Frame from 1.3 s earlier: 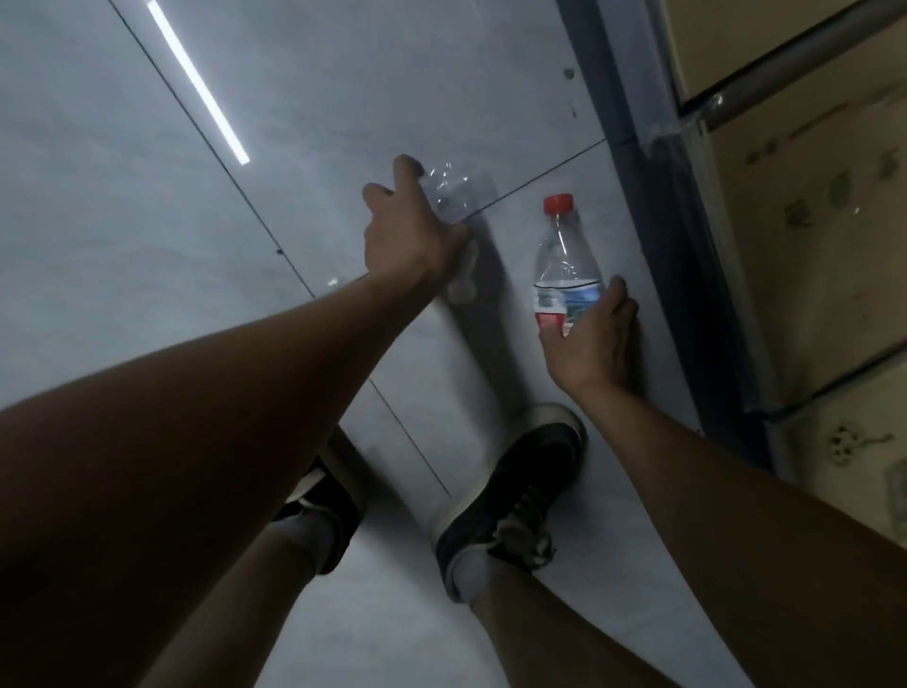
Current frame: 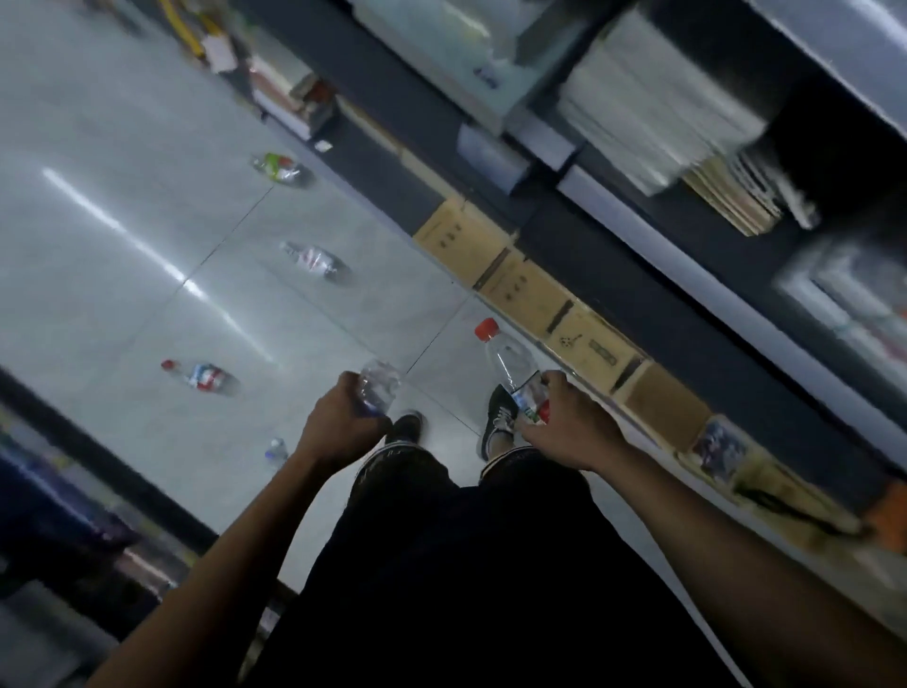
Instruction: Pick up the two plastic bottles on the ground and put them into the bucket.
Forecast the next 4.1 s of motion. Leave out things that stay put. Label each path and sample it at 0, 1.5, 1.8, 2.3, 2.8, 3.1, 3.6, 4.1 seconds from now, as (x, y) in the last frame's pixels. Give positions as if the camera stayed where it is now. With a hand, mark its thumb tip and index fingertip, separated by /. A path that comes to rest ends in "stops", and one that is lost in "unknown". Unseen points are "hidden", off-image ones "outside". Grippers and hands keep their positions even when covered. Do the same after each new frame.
small clear bottle with blue label: (376, 387) (625, 687) (684, 684) outside outside outside outside outside
red-capped water bottle: (514, 372) outside outside outside outside outside outside outside
left hand: (386, 424)/(372, 397) outside outside outside outside outside outside outside
right hand: (517, 429)/(539, 385) outside outside outside outside outside outside outside

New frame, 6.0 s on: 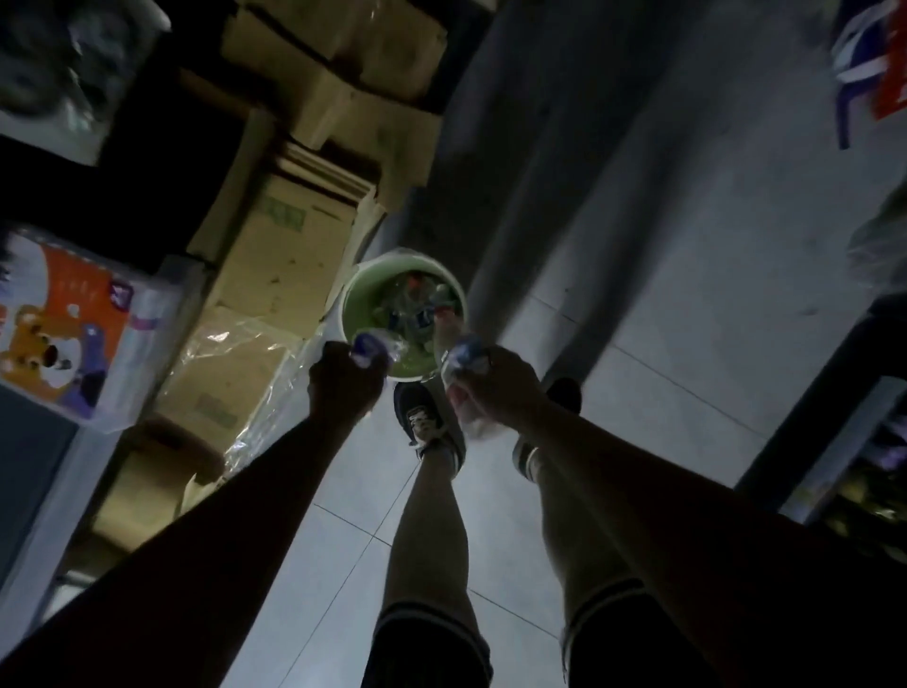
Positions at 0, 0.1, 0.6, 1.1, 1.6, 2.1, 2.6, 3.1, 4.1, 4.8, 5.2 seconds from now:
small clear bottle with blue label: (373, 348) (367, 334) (399, 292) (399, 292) hidden hidden hidden hidden hidden hidden hidden
red-capped water bottle: (458, 357) (442, 338) (427, 318) (427, 318) hidden hidden hidden hidden hidden hidden hidden
left hand: (391, 344)/(359, 356) (383, 334)/(349, 335) (334, 488)/(336, 474) outside outside outside outside outside outside outside outside
right hand: (452, 361)/(469, 370) (437, 345)/(458, 347) (509, 502)/(520, 477) outside/(693, 684) outside outside outside outside outside outside outside

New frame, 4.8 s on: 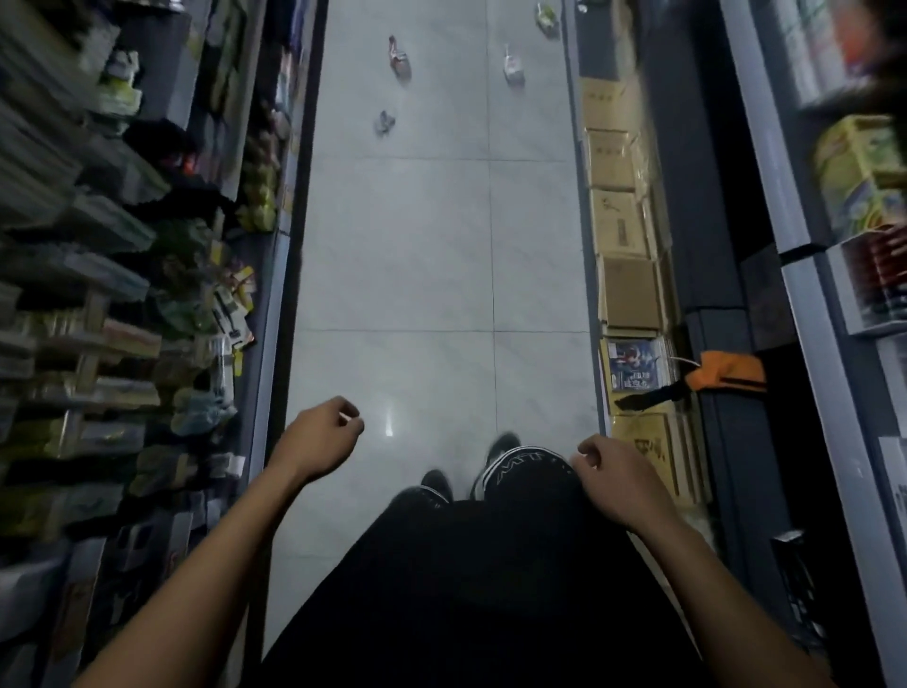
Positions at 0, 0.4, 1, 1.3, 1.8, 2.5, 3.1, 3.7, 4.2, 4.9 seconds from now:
small white-capped bottle with blue label: (384, 123) (384, 123) (384, 123) (384, 123) (384, 123) (384, 123) (384, 123) (390, 112) outside outside
red-capped water bottle: (398, 58) (398, 58) (398, 58) (398, 58) (398, 58) (398, 58) (398, 58) (391, 59) outside outside
left hand: (360, 418)/(359, 417) (407, 249)/(405, 255) (375, 105)/(375, 111) outside outside outside (396, 38)/(392, 46) (397, 109)/(389, 114) outside outside
right hand: (575, 453)/(580, 450) (588, 271)/(589, 277) (524, 36)/(526, 51) outside outside outside (414, 9)/(417, 15) (398, 69)/(402, 60) outside outside

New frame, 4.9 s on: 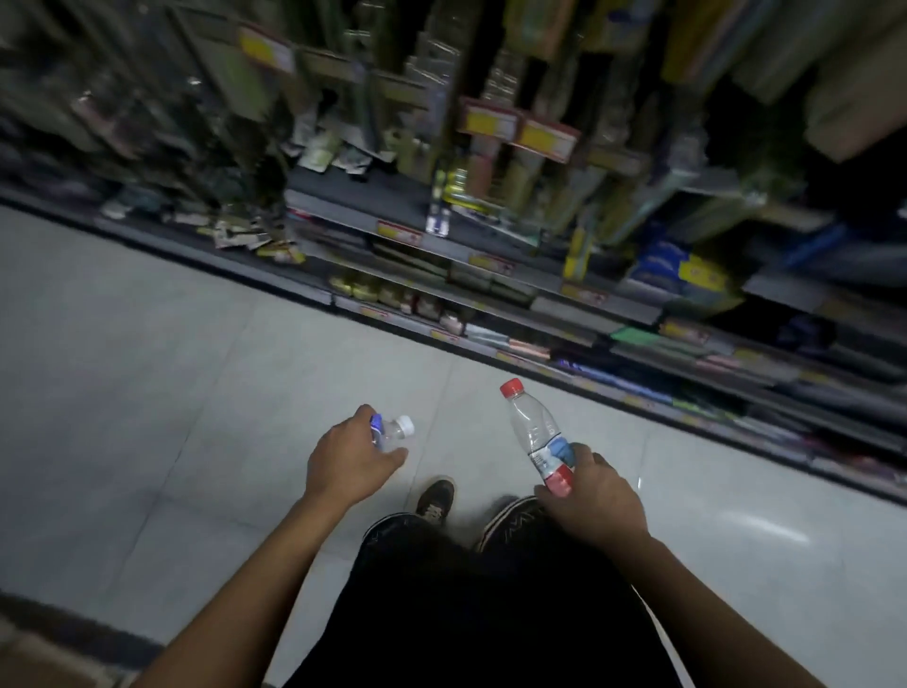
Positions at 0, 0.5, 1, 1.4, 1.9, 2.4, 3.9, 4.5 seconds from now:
small white-capped bottle with blue label: (385, 431) (344, 431) (314, 483) (222, 594) outside outside outside outside
red-capped water bottle: (540, 438) (486, 356) (412, 339) (215, 353) (143, 295) outside outside outside
left hand: (403, 449)/(373, 437) (374, 428)/(341, 441) (343, 471)/(314, 502) (239, 558)/(219, 605) outside outside outside outside
right hand: (535, 481)/(564, 447) (505, 388)/(512, 350) (429, 362)/(429, 336) (232, 370)/(229, 340) (120, 318)/(129, 279) outside outside outside

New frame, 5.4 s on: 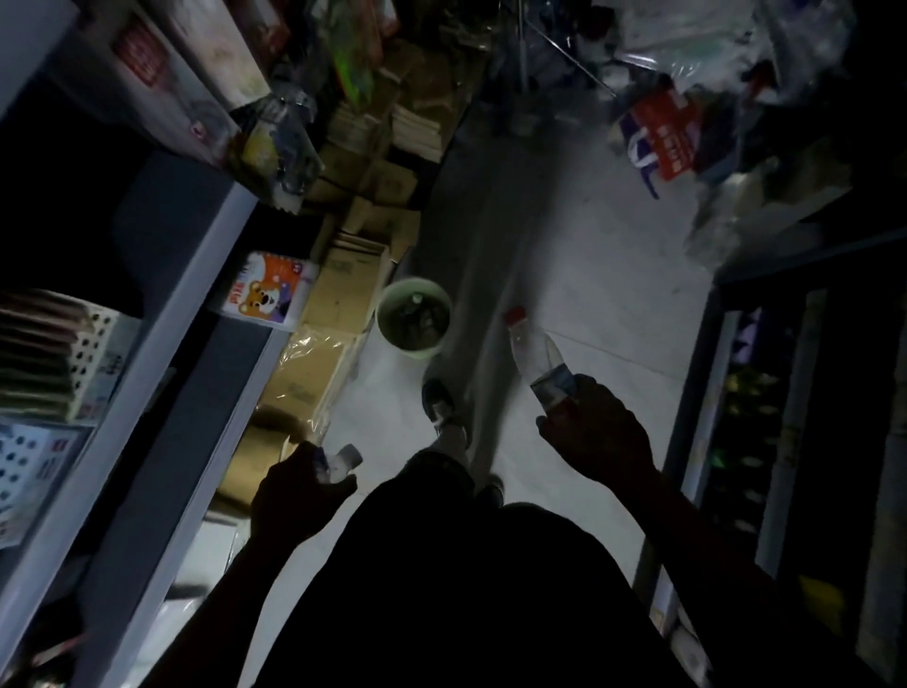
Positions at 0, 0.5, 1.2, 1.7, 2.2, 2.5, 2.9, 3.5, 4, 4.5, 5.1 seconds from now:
small white-capped bottle with blue label: (333, 465) (374, 313) (402, 299) hidden hidden hidden hidden hidden hidden hidden hidden
red-capped water bottle: (541, 363) (487, 323) (417, 319) (417, 319) (417, 319) (417, 319) hidden hidden hidden hidden hidden
left hand: (359, 468)/(326, 463) (391, 324)/(363, 309) (406, 318)/(387, 322) (408, 310)/(407, 314) (440, 388)/(434, 392) (515, 482)/(511, 490) (605, 552)/(602, 552) (627, 578)/(629, 574) outside outside outside
right hand: (533, 415)/(563, 392) (477, 317)/(506, 304) (430, 308)/(449, 314) (465, 295)/(473, 299) (465, 292)/(467, 286) (492, 352)/(485, 344) (506, 420)/(490, 412) (447, 535)/(431, 530) outside outside outside

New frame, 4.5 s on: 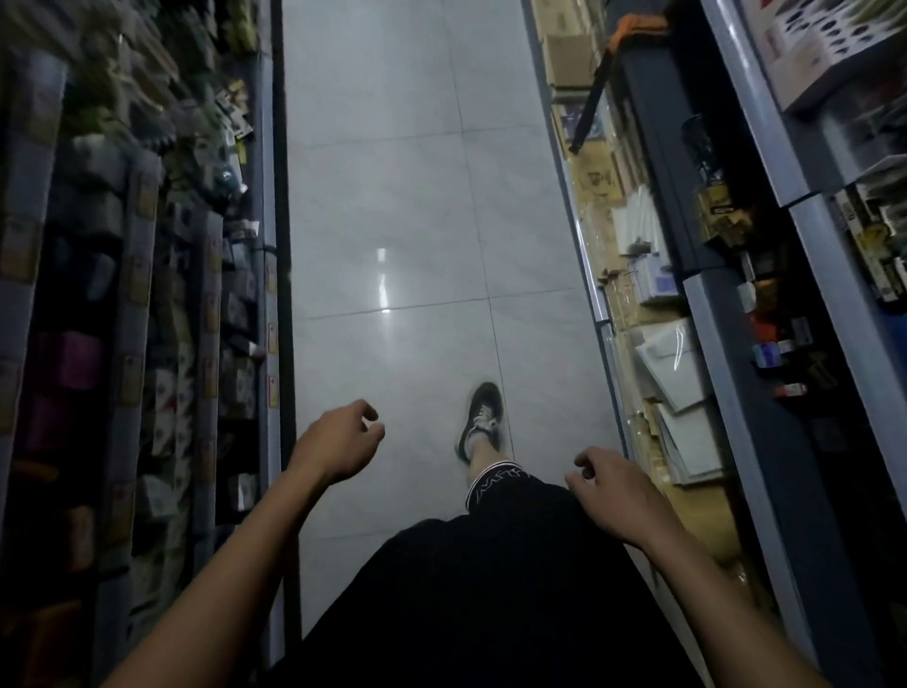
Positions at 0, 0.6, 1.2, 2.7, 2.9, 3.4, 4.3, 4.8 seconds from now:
left hand: (381, 420)/(376, 417) (347, 256)/(342, 267) outside/(334, 13) outside outside outside outside outside
right hand: (569, 469)/(578, 460) (501, 158)/(508, 165) (477, 1)/(487, 18) outside outside outside outside outside

